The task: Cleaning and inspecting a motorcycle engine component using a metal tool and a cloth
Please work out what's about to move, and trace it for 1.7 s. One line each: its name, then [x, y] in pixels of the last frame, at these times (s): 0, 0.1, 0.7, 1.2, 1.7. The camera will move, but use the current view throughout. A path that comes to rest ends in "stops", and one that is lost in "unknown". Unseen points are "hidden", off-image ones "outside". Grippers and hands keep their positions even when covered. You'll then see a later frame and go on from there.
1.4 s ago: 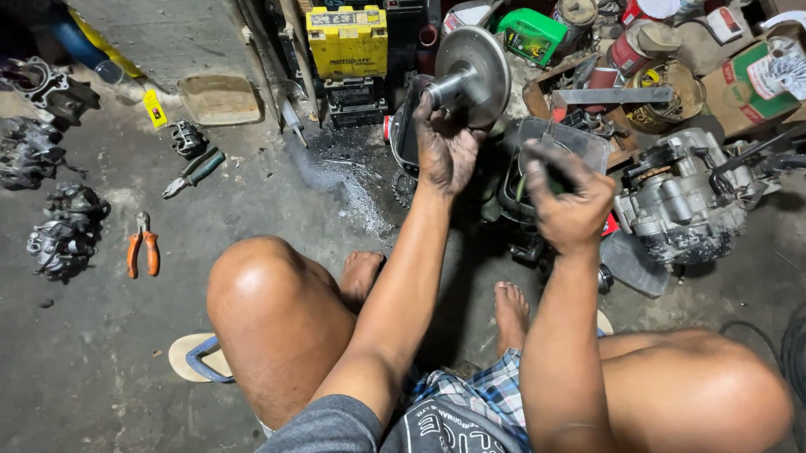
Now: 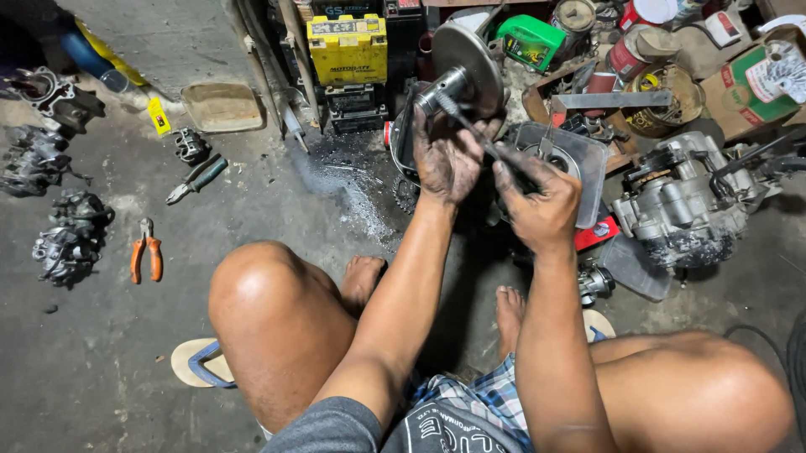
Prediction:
slim dark cleaning brush: [485, 142] [494, 133] [492, 127] [490, 142] [480, 146]

